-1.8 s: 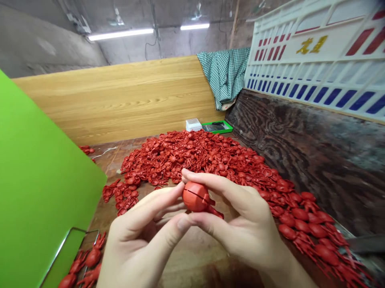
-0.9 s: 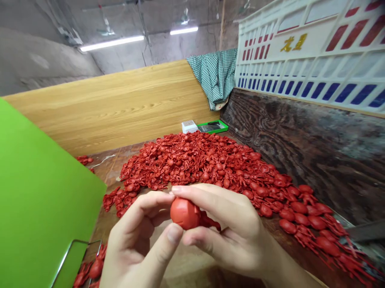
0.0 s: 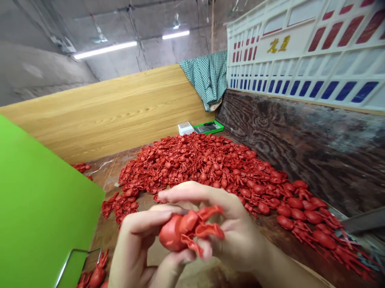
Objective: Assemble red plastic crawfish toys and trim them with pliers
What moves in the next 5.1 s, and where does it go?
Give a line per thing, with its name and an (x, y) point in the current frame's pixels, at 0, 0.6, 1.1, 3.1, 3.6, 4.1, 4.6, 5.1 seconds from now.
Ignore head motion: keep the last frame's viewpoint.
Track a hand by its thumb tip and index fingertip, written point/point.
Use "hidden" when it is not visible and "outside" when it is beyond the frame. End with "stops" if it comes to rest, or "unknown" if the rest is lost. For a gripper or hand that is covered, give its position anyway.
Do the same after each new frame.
red plastic crawfish toy: (186, 229) (193, 207) (181, 235) hidden hidden hidden hidden hidden
right hand: (191, 256)/(167, 203) (189, 225)/(170, 206) (176, 277)/(162, 243) unknown

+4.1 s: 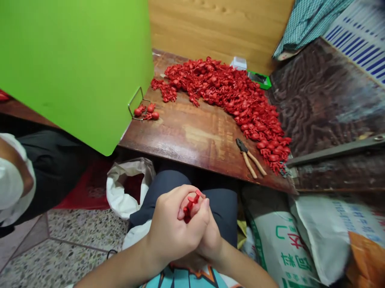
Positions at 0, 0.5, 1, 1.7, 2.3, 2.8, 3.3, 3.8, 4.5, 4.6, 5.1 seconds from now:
red plastic crawfish toy: (191, 206) (192, 204) (197, 202) (202, 201) (202, 200) (204, 201) (197, 194) (187, 170) (181, 169) (185, 169) (191, 162)
pliers with tan handles: (248, 157) (248, 157) (248, 157) (248, 157) (248, 157) (248, 157) (248, 157) (252, 149) (248, 157) (250, 157) (228, 179)
left hand: (205, 202)/(206, 202) (182, 192)/(175, 206) (188, 191)/(184, 214) (201, 206)/(195, 213) (198, 205)/(188, 213) (197, 192)/(193, 214) (197, 195)/(193, 204) (188, 166)/(189, 173) (184, 161)/(187, 168) (188, 162)/(189, 169) (196, 163)/(193, 170)
right hand: (189, 200)/(182, 220) (204, 186)/(187, 199) (208, 175)/(191, 201) (218, 180)/(197, 201) (221, 186)/(202, 206) (210, 182)/(206, 206) (208, 182)/(201, 198) (254, 159)/(255, 159) (252, 166)/(253, 164) (250, 164)/(253, 165) (229, 176)/(222, 193)

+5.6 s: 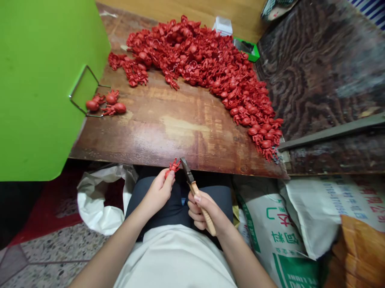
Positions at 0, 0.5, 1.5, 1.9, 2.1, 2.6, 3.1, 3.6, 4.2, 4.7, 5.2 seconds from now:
red plastic crawfish toy: (173, 168) (171, 168) (155, 185) (147, 199) (144, 210) (134, 250) (135, 268) (149, 270) (156, 269) (125, 216) (154, 239)
pliers with tan handles: (195, 190) (191, 190) (175, 212) (175, 224) (173, 235) (172, 253) (178, 271) (181, 281) (184, 284) (193, 266) (187, 271)
left hand: (176, 169)/(176, 175) (173, 171)/(175, 176) (144, 177)/(162, 177) (151, 207)/(162, 192) (152, 223)/(160, 205) (128, 253)/(139, 252) (125, 269)/(137, 273) (136, 276)/(149, 270) (140, 275)/(156, 272) (120, 216)/(129, 230) (152, 247)/(164, 218)
right hand: (194, 195)/(195, 203) (189, 194)/(189, 203) (168, 226)/(193, 217) (175, 238)/(191, 226) (178, 266)/(174, 223) (178, 278)/(172, 233) outside/(179, 257) outside/(185, 276) outside outside/(191, 267) (185, 268)/(173, 254)

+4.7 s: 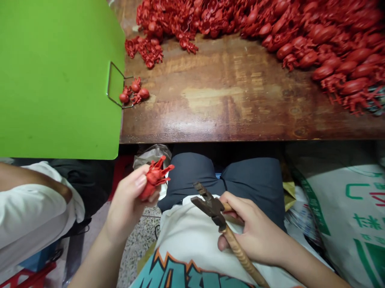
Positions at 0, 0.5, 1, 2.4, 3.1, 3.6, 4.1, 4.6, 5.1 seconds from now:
red plastic crawfish toy: (155, 177) (183, 196) (203, 219) (165, 166) (162, 181) (154, 167) (186, 162) (285, 146) (301, 207)
pliers with tan handles: (223, 222) (214, 223) (225, 240) (233, 200) (291, 136) (247, 117) (240, 98) (248, 100) (250, 98)
left hand: (150, 176)/(161, 187) (180, 201)/(191, 181) (215, 233)/(215, 201) (150, 156)/(167, 170) (164, 178)/(166, 172) (155, 170)/(159, 175) unknown
right hand: (209, 239)/(223, 223) (215, 222)/(204, 211) (208, 260)/(199, 219) (227, 194)/(222, 202) (281, 150)/(291, 142) (249, 125)/(257, 121) (246, 103)/(252, 97) (252, 105)/(258, 98) (254, 106)/(260, 98)

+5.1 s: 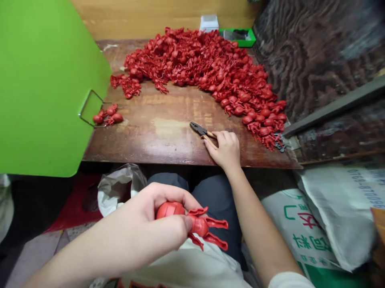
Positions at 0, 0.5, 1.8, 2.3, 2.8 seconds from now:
red plastic crawfish toy: (188, 222) (175, 233) (173, 244) (179, 238) (156, 202)
left hand: (192, 227)/(191, 215) (184, 243)/(179, 224) (180, 251)/(180, 243) (179, 255)/(181, 232) (166, 203)/(160, 194)
right hand: (206, 141)/(211, 135) (206, 141)/(210, 136) (206, 142)/(211, 136) (205, 140)/(211, 135) (206, 126)/(211, 119)

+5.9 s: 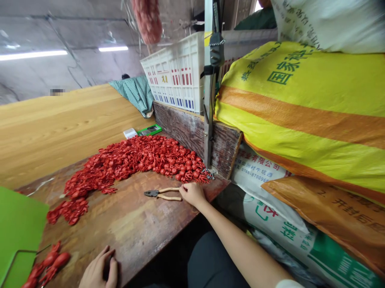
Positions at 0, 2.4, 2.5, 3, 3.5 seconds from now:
left hand: (115, 260)/(113, 254) (113, 263)/(109, 254) (114, 261)/(108, 254) (116, 262)/(110, 256) (111, 268)/(110, 260)
right hand: (182, 187)/(183, 194) (180, 194)/(181, 199) (181, 195)/(182, 200) (171, 180)/(174, 181) (172, 180)/(175, 175)

